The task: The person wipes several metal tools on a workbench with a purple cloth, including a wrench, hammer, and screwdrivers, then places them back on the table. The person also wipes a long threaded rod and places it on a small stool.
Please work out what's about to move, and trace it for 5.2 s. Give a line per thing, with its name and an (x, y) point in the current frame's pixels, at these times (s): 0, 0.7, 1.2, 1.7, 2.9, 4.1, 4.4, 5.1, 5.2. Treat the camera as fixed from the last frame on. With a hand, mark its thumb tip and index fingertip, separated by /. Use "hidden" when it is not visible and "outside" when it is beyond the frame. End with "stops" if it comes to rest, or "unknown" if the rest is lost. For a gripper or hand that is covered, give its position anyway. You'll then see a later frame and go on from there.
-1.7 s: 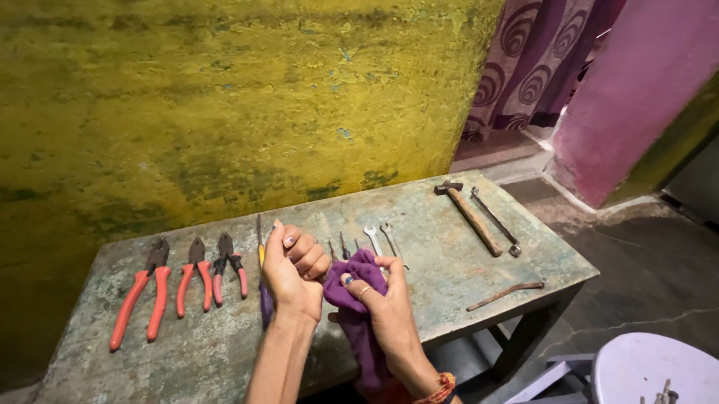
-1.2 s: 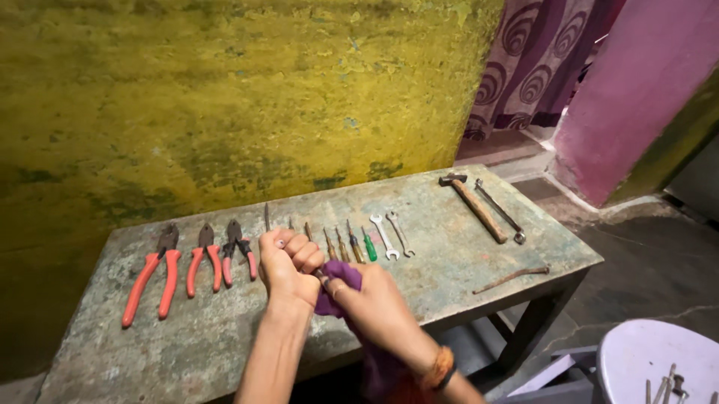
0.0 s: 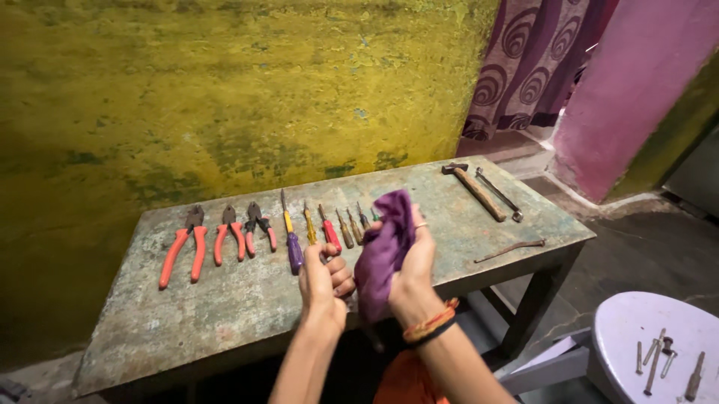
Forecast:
purple cloth: (384, 249) (385, 265) (334, 301) (326, 307) (360, 318) (352, 320) (366, 329) (362, 333) (342, 312)
straight ribbed metal rod: (368, 331) (331, 295) hidden hidden hidden hidden hidden hidden hidden
left hand: (322, 242)/(329, 251) (260, 237)/(275, 256) (271, 233)/(282, 257) (271, 236)/(278, 257) (270, 227)/(272, 256) (285, 242)/(291, 264) (287, 240)/(294, 263) (285, 245)/(290, 268) (282, 248)/(287, 266)
right hand: (416, 206)/(388, 210) (391, 244)/(391, 221) (336, 312)/(334, 298) (326, 318)/(335, 305) (332, 312)/(332, 316) (344, 321)/(347, 313) (351, 313)/(360, 323) (345, 315)/(348, 326) (339, 321)/(348, 321)

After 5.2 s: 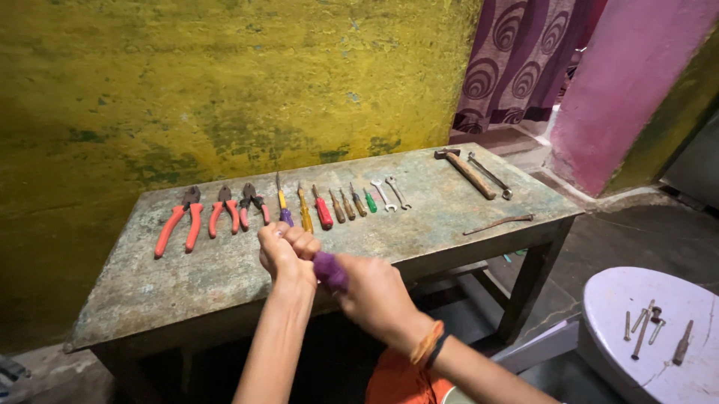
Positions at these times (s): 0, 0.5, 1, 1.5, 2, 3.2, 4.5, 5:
purple cloth: (329, 269) (357, 284) (336, 287) (308, 278) (341, 300) (346, 313) (351, 290) (311, 288)
left hand: (274, 219)/(279, 235) (276, 203)/(277, 228) (259, 206)/(265, 230) (259, 222)/(265, 236) (265, 213)/(269, 236) (238, 215)/(257, 230) (253, 181)/(253, 223) (247, 221)/(257, 242)
right hand: (327, 277)/(335, 278) (330, 254)/(336, 274) (316, 267)/(319, 278) (311, 291)/(323, 279) (321, 283)/(321, 286) (333, 283)/(329, 296) (329, 257)/(319, 269) (315, 292)/(318, 276)

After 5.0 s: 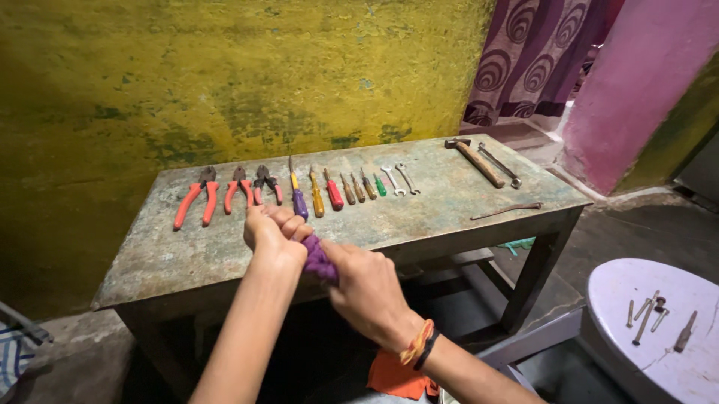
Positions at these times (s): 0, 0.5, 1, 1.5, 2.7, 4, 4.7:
purple cloth: (319, 260) (318, 259) (359, 282) (337, 282) (346, 262) (303, 261) (323, 280)
left hand: (258, 198)/(267, 217) (256, 191)/(265, 214) (271, 169)/(268, 205) (258, 193)/(268, 220) (235, 202)/(262, 213) (240, 200)/(257, 223) (264, 213)/(273, 235)
right hand: (322, 265)/(325, 250) (322, 271)/(323, 256) (329, 258)/(315, 258) (333, 267)/(327, 259) (334, 266)/(337, 259) (315, 275)/(315, 246) (341, 293)/(329, 272)

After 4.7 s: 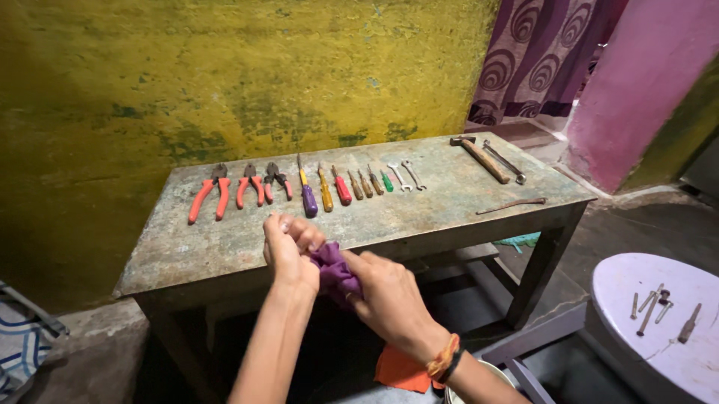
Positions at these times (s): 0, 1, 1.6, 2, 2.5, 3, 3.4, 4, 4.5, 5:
purple cloth: (334, 273) (396, 250) (391, 264) (414, 246) (430, 237) (426, 233) (445, 233) (467, 204) (483, 195) (480, 187)
straight ribbed metal rod: hidden (342, 224) (358, 231) (372, 233) (388, 220) (402, 203) (426, 193) (461, 157) (463, 152) (465, 152)
left hand: (275, 209)/(284, 230) (263, 190)/(279, 208) (299, 196)/(307, 219) (344, 229)/(351, 232) (362, 248)/(371, 255) (388, 232)/(396, 236) (412, 216)/(412, 220) (453, 185)/(450, 185) (470, 179)/(470, 173) (472, 189)/(473, 178)
right hand: (351, 286)/(339, 265) (394, 247)/(397, 216) (401, 227)/(389, 235) (424, 211)/(415, 217) (445, 201)/(432, 208) (429, 217)/(435, 213) (441, 203)/(446, 205) (460, 171)/(461, 176) (471, 169)/(471, 171) (473, 166)/(479, 173)

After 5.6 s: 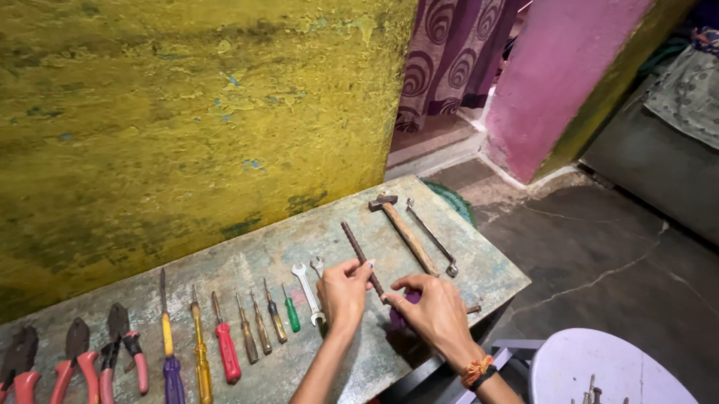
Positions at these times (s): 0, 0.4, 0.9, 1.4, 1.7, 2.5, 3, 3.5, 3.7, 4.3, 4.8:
purple cloth: (400, 313) (392, 327) (400, 343) (379, 314) (382, 296) hidden hidden (428, 318) (426, 316) (424, 317) (416, 311)
straight ribbed metal rod: (362, 259) (366, 273) (359, 264) (359, 263) (355, 269) (349, 275) stops
left hand: (371, 261)/(365, 268) (378, 279)/(371, 283) (366, 272)/(357, 267) (371, 281)/(359, 274) (360, 307)/(356, 294) (355, 311)/(353, 296) (352, 311)/(353, 299) (348, 307)/(348, 292) (351, 309)/(358, 287) (353, 308)/(361, 295) (378, 309)/(382, 284)
right hand: (388, 297)/(399, 286) (384, 308)/(390, 302) (387, 314)/(394, 315) (374, 295)/(380, 289) (368, 294)/(374, 290) (360, 295)/(368, 292) (358, 298)/(370, 292) (362, 306)/(375, 298) (364, 303)/(373, 298) (361, 304)/(371, 299) (413, 286)/(420, 283)

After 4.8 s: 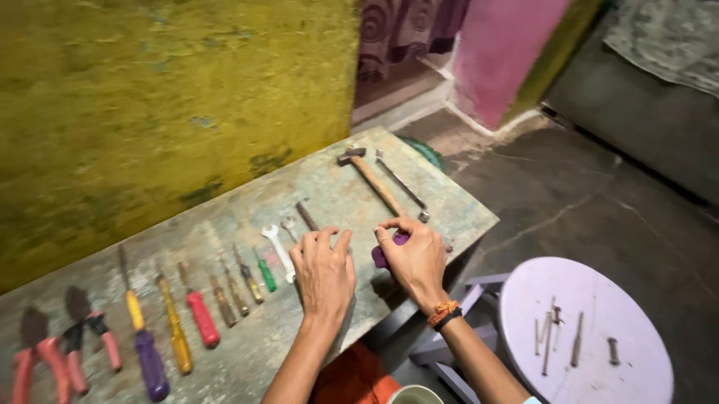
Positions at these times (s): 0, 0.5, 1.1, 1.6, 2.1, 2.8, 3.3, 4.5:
purple cloth: (383, 254) (496, 294) (474, 277) (448, 265) (363, 253) (313, 318) (280, 383) outside
long bent rusty nail: (426, 259) (426, 259) (426, 259) (412, 254) (346, 214) (278, 266) (261, 275) outside
left hand: (345, 256)/(348, 231) (435, 272)/(446, 251) (419, 274)/(411, 249) (396, 255)/(395, 264) (326, 264)/(344, 273) (264, 324)/(278, 315) (265, 333)/(265, 321) outside
right hand: (378, 229)/(385, 226) (497, 266)/(505, 258) (471, 263)/(468, 246) (444, 247)/(441, 242) (393, 223)/(364, 222) (328, 300)/(308, 299) (271, 370)/(262, 333) outside

